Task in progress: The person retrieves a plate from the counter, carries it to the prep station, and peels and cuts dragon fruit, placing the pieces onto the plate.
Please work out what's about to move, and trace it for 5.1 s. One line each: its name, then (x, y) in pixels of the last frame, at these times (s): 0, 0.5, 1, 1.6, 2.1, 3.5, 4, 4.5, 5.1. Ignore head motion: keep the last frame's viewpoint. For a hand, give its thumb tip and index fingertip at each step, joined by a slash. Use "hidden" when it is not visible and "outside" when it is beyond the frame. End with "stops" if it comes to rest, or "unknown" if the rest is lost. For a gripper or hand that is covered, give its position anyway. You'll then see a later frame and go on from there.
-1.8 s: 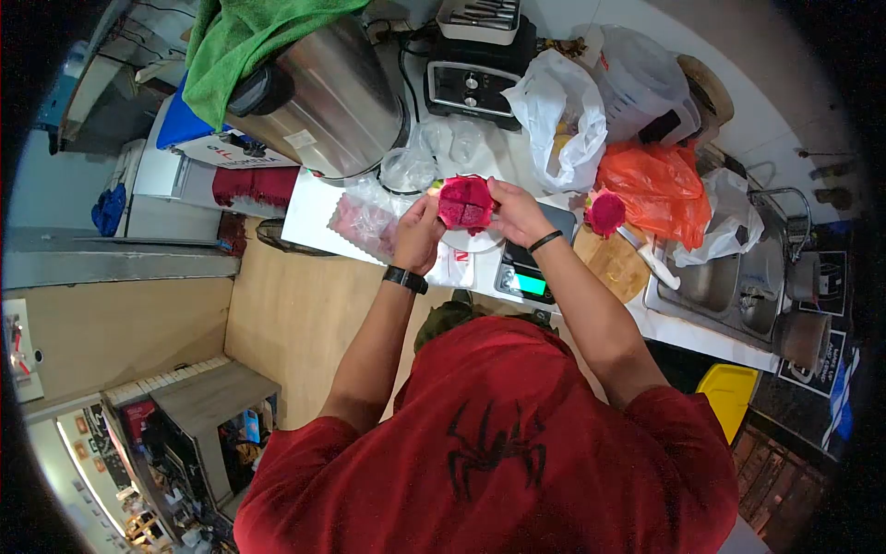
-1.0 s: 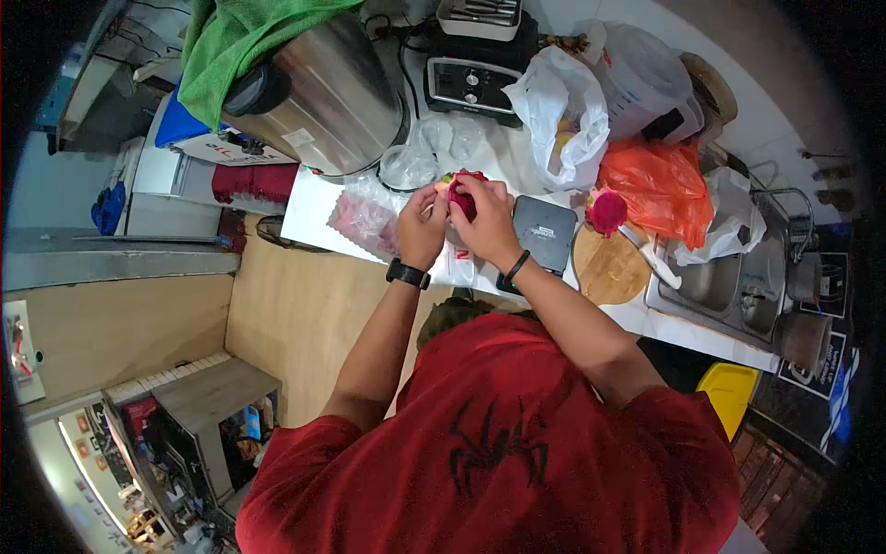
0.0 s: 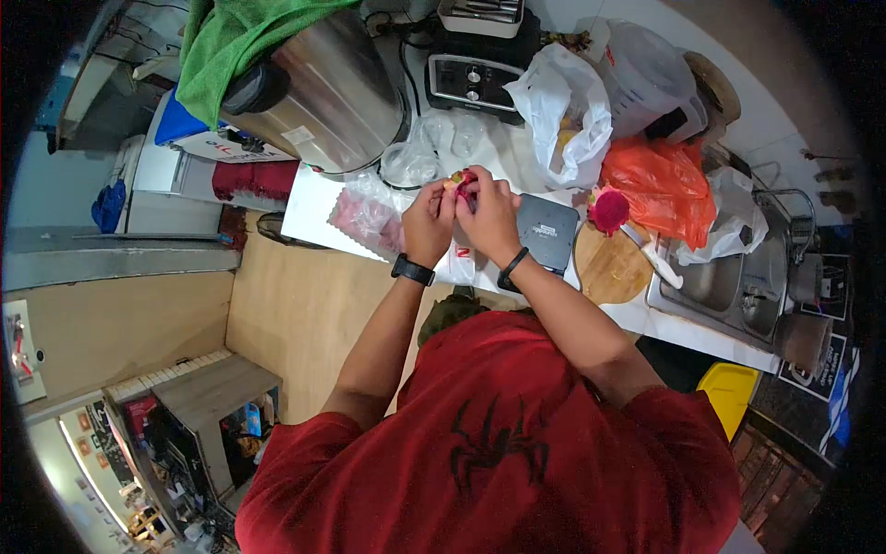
dragon fruit half: (464, 188) (464, 192) (463, 180) (457, 183) (464, 195) (457, 163) (456, 170) (448, 176) (458, 174)
left hand: (453, 195)/(448, 184) (448, 196)/(445, 183) (449, 184)/(447, 173) (423, 186)/(427, 174) (433, 191)/(438, 178) (430, 168)/(435, 163) (429, 179)/(431, 173) (421, 182)/(425, 177) (430, 177)/(429, 168)
right hand: (462, 200)/(470, 169) (471, 196)/(482, 167) (484, 205)/(489, 179) (490, 175)/(484, 165) (489, 180)/(479, 178) (481, 169)/(490, 156) (457, 187)/(484, 169) (465, 192)/(474, 175) (479, 194)/(479, 169)

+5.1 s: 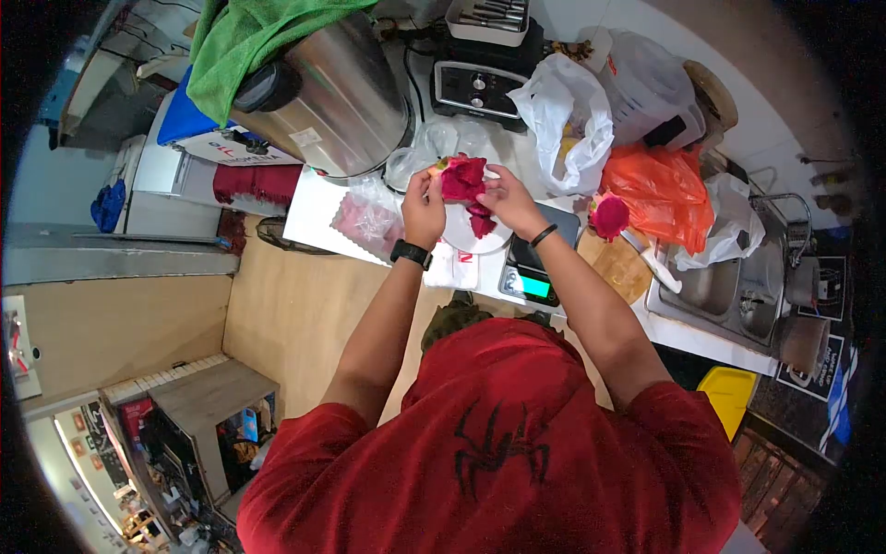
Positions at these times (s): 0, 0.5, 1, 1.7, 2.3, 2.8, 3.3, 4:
dragon fruit half: (462, 180) (442, 176) (457, 186) (452, 187) (451, 185) (451, 187) (451, 184) (438, 169)
left hand: (435, 182)/(434, 173) (418, 181)/(417, 174) (428, 189)/(431, 182) (420, 185)/(431, 181) (422, 186)/(430, 179) (419, 186)/(430, 183) (421, 184)/(430, 180) (409, 176)/(416, 170)
right hand: (483, 199)/(483, 175) (470, 199)/(478, 166) (460, 186)/(474, 167) (465, 191)/(470, 171) (471, 189)/(473, 168) (476, 198)/(478, 180) (478, 207)/(476, 186) (488, 193)/(491, 173)

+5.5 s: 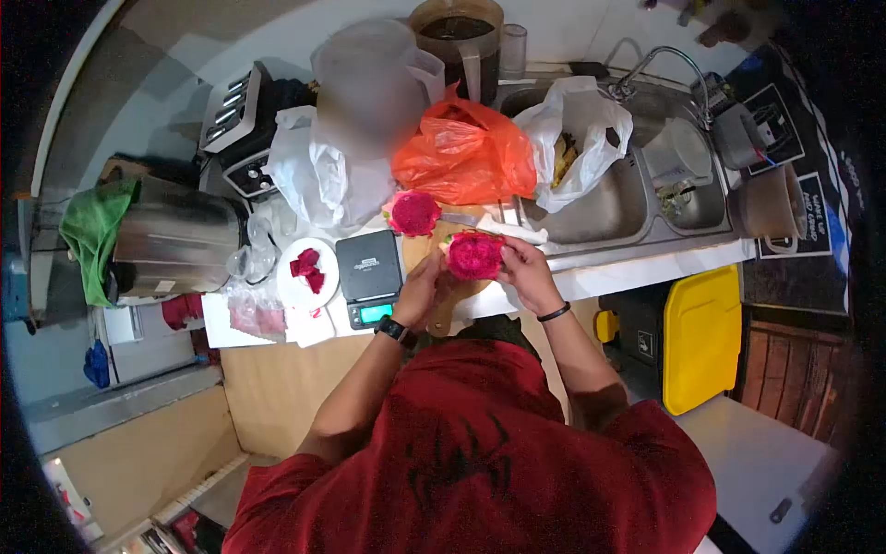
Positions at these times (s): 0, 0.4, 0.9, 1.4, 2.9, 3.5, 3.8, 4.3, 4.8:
dragon fruit half: (475, 255) (474, 259) (480, 221) (478, 190) (468, 194) stops
dragon fruit half: (413, 213) (413, 213) (413, 213) (415, 213) (313, 315) (289, 309) (300, 300) (359, 278) (338, 274)
white-handled knife: (485, 223) (485, 223) (485, 223) (485, 223) (485, 223) (485, 223) (485, 223) (491, 225) (423, 252)
left hand: (437, 255)/(454, 258) (438, 256)/(452, 255) (414, 263)/(415, 255) (385, 207)/(393, 212) (286, 325)/(298, 314) (267, 316)/(278, 308) (277, 306)/(290, 298) (330, 280)/(346, 276) (309, 273)/(321, 264)
right hand: (502, 252)/(495, 242) (500, 254)/(491, 249) (508, 214)/(503, 204) (506, 194)/(506, 188) (323, 292)/(314, 291) (293, 313)/(282, 287) (395, 268)/(391, 240) (504, 243)/(503, 221) (476, 268)/(467, 248)

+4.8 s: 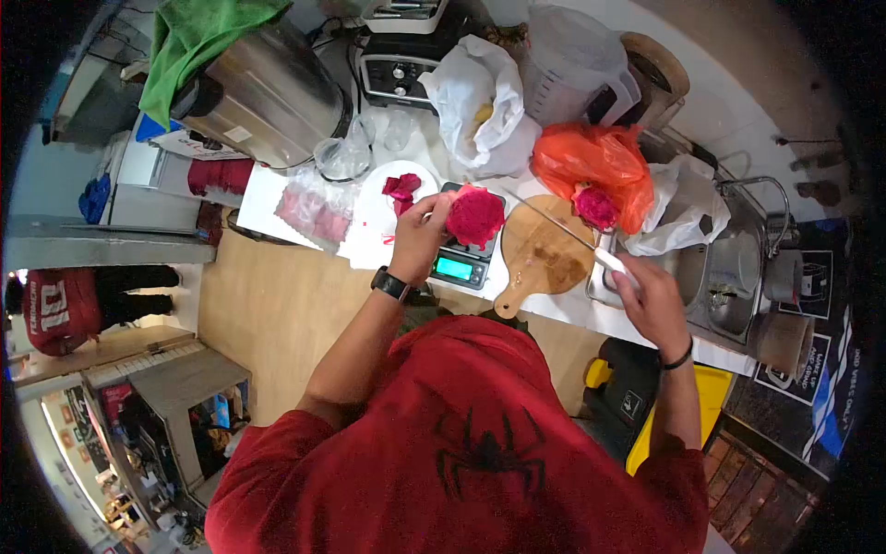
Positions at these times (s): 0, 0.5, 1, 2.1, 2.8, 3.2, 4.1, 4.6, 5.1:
dragon fruit half: (475, 216) (469, 231) (467, 225) (427, 189) (351, 177) (360, 174) (364, 164) (368, 164) (368, 178)
white-handled knife: (581, 241) (575, 218) (572, 206) (523, 169) (426, 161) (442, 171) (443, 184) stops
left hand: (444, 200)/(454, 197) (450, 197)/(460, 202) (450, 189)/(455, 201) (411, 166)/(416, 163) (327, 163)/(336, 159) (332, 159)/(342, 156) (332, 158)/(345, 153) (336, 162)/(347, 155) (347, 185)/(351, 174)
right hand: (622, 278)/(621, 258) (638, 241)/(631, 211) (636, 225)/(631, 199) (570, 185)/(578, 170) (462, 171)/(472, 164) (482, 184)/(491, 179) (473, 206)/(485, 207) (476, 203)/(483, 201) (479, 199)/(478, 188)

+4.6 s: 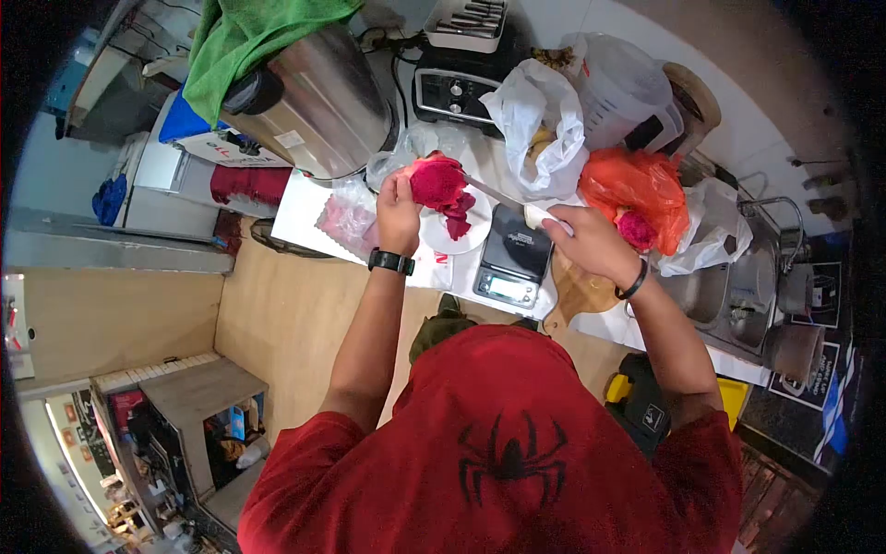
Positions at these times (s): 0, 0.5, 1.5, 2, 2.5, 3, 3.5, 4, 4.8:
dragon fruit half: (436, 181) (431, 195) (433, 201) (436, 197) (435, 197) (431, 197) (431, 196) (439, 199) (426, 192)
left hand: (401, 177)/(411, 171) (407, 201)/(411, 190) (412, 206)/(415, 195) (415, 201)/(418, 190) (414, 202)/(415, 191) (409, 203)/(411, 193) (407, 200)/(410, 189) (415, 198)/(419, 187) (400, 194)/(402, 184)
right hand: (552, 228)/(555, 226) (541, 222)/(538, 211) (542, 227)/(538, 215) (536, 227)/(532, 215) (542, 227)/(538, 212) (549, 234)/(546, 220) (552, 228)/(551, 216) (541, 221)/(539, 209) (545, 230)/(541, 213)

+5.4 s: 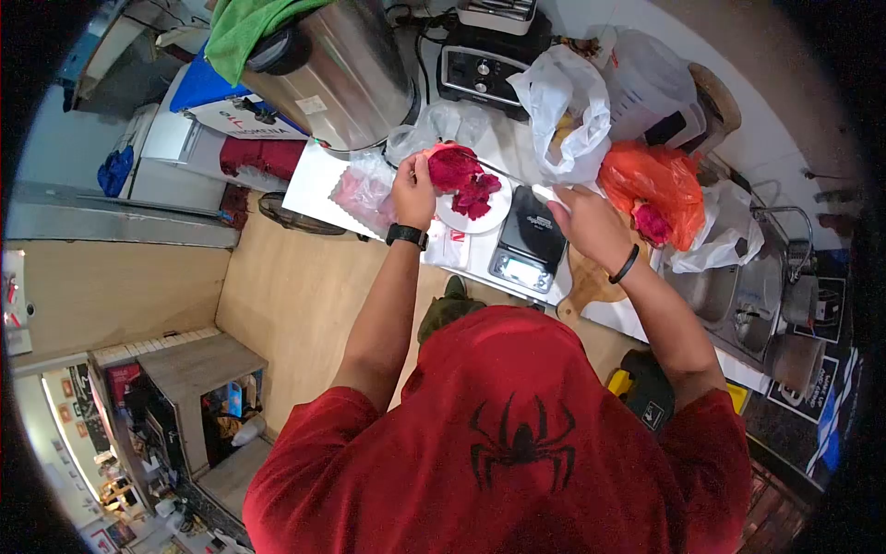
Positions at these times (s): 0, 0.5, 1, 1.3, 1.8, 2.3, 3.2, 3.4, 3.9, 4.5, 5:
dragon fruit half: (451, 168) (446, 165) (449, 163) (453, 165) (461, 177) (484, 186) (465, 181) (464, 184) (463, 187) (462, 189) (455, 185)
white-handled knife: (523, 183) (522, 190) (521, 213) (543, 185) (622, 264) stops
left hand: (423, 161)/(425, 157) (415, 162)/(421, 159) (416, 161)/(426, 159) (418, 168)/(428, 165) (428, 177)/(437, 173) (448, 183)/(461, 179) (432, 188)/(443, 187) (433, 191)/(443, 186) (436, 196)/(445, 189) (429, 198)/(437, 192) (435, 196)/(436, 187)
right hand: (559, 207)/(563, 198) (563, 218)/(565, 206) (559, 244)/(560, 232) (561, 233)/(562, 221) (627, 297)/(636, 283) (524, 207)/(517, 192) unknown

